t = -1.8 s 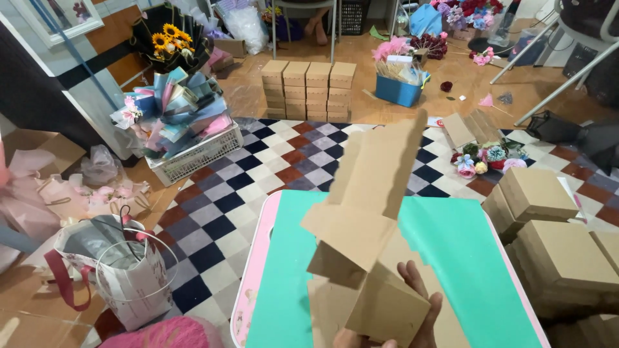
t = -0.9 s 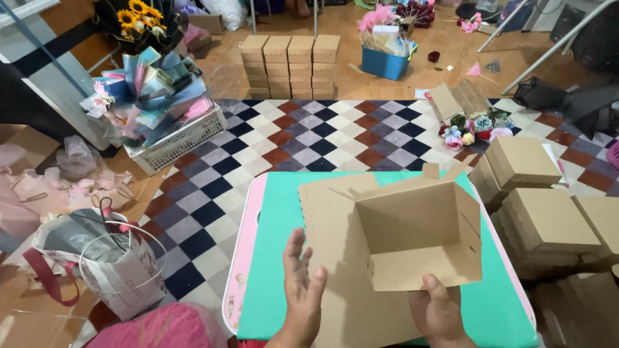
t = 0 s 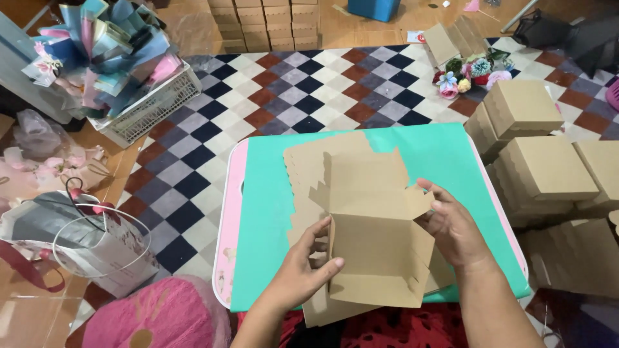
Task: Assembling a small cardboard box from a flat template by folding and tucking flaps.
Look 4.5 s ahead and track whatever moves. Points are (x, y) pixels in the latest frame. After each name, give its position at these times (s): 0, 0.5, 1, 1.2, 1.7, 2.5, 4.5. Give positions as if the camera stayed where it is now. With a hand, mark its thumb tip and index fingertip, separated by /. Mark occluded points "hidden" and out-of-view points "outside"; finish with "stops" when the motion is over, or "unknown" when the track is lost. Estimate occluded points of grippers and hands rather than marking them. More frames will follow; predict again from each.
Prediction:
brown cardboard box with scalloped lid: (372, 237) (367, 212) (371, 209) (374, 208) (383, 216) (394, 224) (340, 186)
left hand: (340, 258)/(329, 219) (326, 229)/(290, 202) (319, 231)/(319, 205) (318, 232)/(323, 204) (326, 232)/(333, 213) (339, 238)/(318, 208) (348, 241)/(343, 231)
right hand: (434, 203)/(418, 182) (422, 217)/(437, 183) (424, 209)/(422, 208) (426, 206)/(427, 217) (426, 216)/(433, 210) (410, 225)/(430, 201) (383, 215)/(408, 194)

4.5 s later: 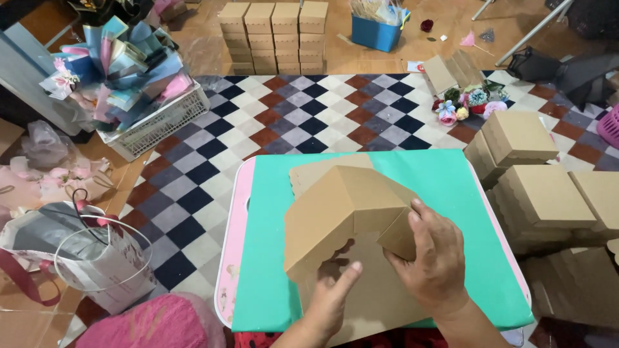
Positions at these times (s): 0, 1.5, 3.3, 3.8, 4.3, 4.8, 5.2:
brown cardboard box with scalloped lid: (346, 208) (332, 242) (333, 261) (331, 247) (330, 238) (330, 231) (335, 234)
left hand: (353, 263)/(348, 253) (358, 244)/(361, 237) unknown
right hand: (388, 238)/(413, 218) (388, 248)/(388, 244) (398, 268)/(399, 270) (388, 263)/(396, 274) (383, 262)/(391, 271) (389, 262)/(399, 273) (386, 261)/(392, 270)

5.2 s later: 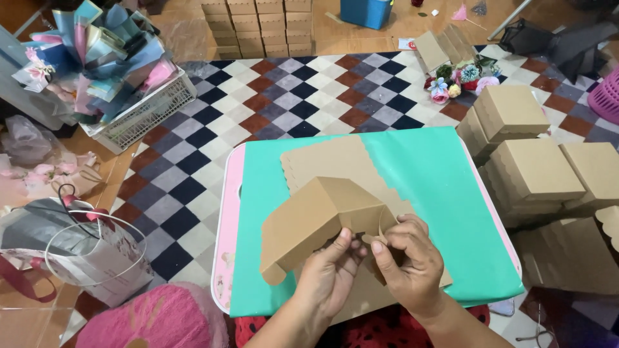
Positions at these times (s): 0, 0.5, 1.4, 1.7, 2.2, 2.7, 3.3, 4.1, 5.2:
brown cardboard box with scalloped lid: (324, 217) (317, 235) (314, 248) (313, 248) (315, 249) (323, 242) (387, 240) (326, 201) (324, 210)
left hand: (347, 230)/(349, 230) (355, 238)/(353, 219) (358, 250)/(357, 239) (359, 251)/(367, 259) (364, 271)/(365, 251) (352, 275)/(352, 247) (401, 320)/(422, 306) (356, 244)/(352, 252) (358, 257)/(366, 244)
right hand: (376, 242)/(382, 251) (375, 237)/(385, 249) (367, 247)/(373, 249) (372, 249)/(378, 255) (369, 258)/(370, 258) (361, 262)/(361, 244) (433, 204)/(417, 197) (398, 236)/(402, 222) (374, 252)/(376, 242)

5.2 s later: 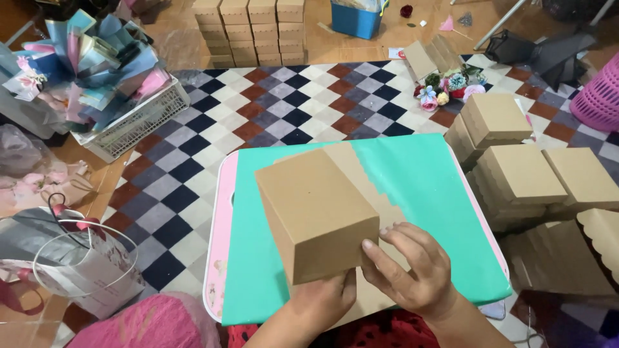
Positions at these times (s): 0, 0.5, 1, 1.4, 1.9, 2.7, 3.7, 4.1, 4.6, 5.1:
brown cardboard box with scalloped lid: (317, 213) (339, 208) (342, 193) (335, 190) (340, 199) (342, 190) (352, 212) (342, 193) stops
left hand: (350, 258)/(358, 246) (322, 250)/(339, 233) (346, 240)/(340, 236) (335, 231)/(336, 234) (340, 234)/(343, 236) (344, 235)/(343, 242) (341, 234)/(346, 242) (340, 230)/(353, 235) (349, 248)/(351, 249) (352, 255)/(354, 252)
right hand: (365, 252)/(367, 243) (362, 235)/(362, 237) (376, 227)/(370, 228) (356, 236)/(357, 233) (360, 229)/(362, 235) (362, 235)/(363, 235) (368, 228)/(365, 242) (368, 238)/(366, 236) (369, 248)/(379, 265) (368, 252)/(374, 265)

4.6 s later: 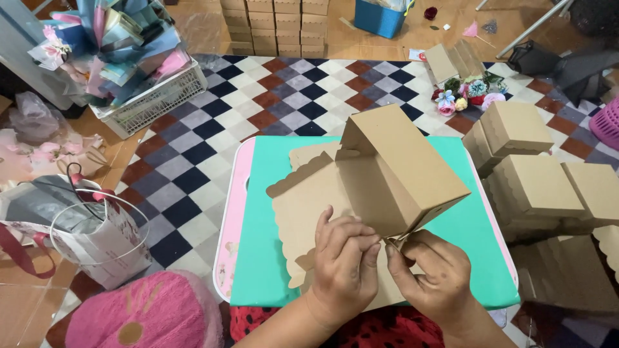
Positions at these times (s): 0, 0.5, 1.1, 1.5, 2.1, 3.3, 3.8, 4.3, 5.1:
brown cardboard box with scalloped lid: (368, 189) (367, 189) (362, 190) (367, 198) (383, 198) (382, 218) (348, 211) (353, 204) (358, 215)
left hand: (373, 242)/(374, 243) (376, 249)/(377, 246) (363, 253)/(379, 257) (368, 255)/(383, 259) (384, 253)/(402, 261) (377, 262)/(387, 269) (391, 280)/(392, 248) (373, 255)/(378, 248) (315, 215)/(354, 203)
right hand: (392, 244)/(400, 261) (390, 247)/(394, 261) (390, 269)/(400, 260) (395, 259)/(401, 263) (399, 266)/(403, 265) (391, 270)/(391, 264) (385, 266)/(402, 245) (377, 264)/(401, 248) (434, 266)/(430, 239)

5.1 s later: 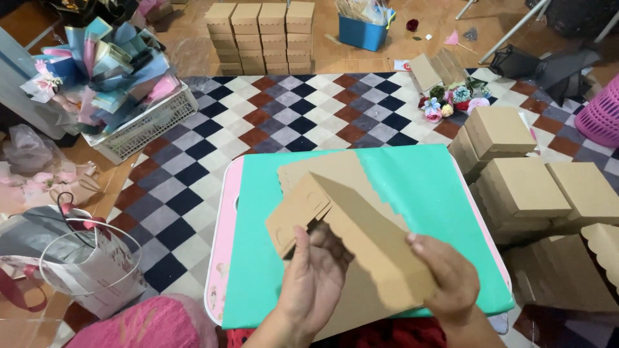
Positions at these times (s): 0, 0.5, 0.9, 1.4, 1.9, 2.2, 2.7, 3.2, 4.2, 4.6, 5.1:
brown cardboard box with scalloped lid: (343, 227) (370, 262) (361, 256) (370, 258) (375, 265) (377, 266) (381, 271) (381, 274) (382, 221) (386, 218) (373, 211)
left hand: (302, 230)/(340, 216) (347, 261)/(332, 219) (320, 239)/(311, 211) (322, 233)/(323, 225) (329, 239)/(335, 231) (329, 238)/(334, 230) (342, 244)/(344, 239) (347, 254)/(350, 248) (353, 255)/(358, 230) (349, 261)/(370, 246) (350, 259)/(349, 258)
right hand: (420, 273)/(415, 246) (412, 235)/(411, 206) (412, 240)/(427, 203) (387, 240)/(399, 229) (359, 235)/(351, 232) (359, 248)/(356, 238) (363, 241)/(378, 233) (366, 252)/(385, 233) (368, 268)/(374, 252) (376, 260)/(370, 252) (374, 264)/(371, 261)

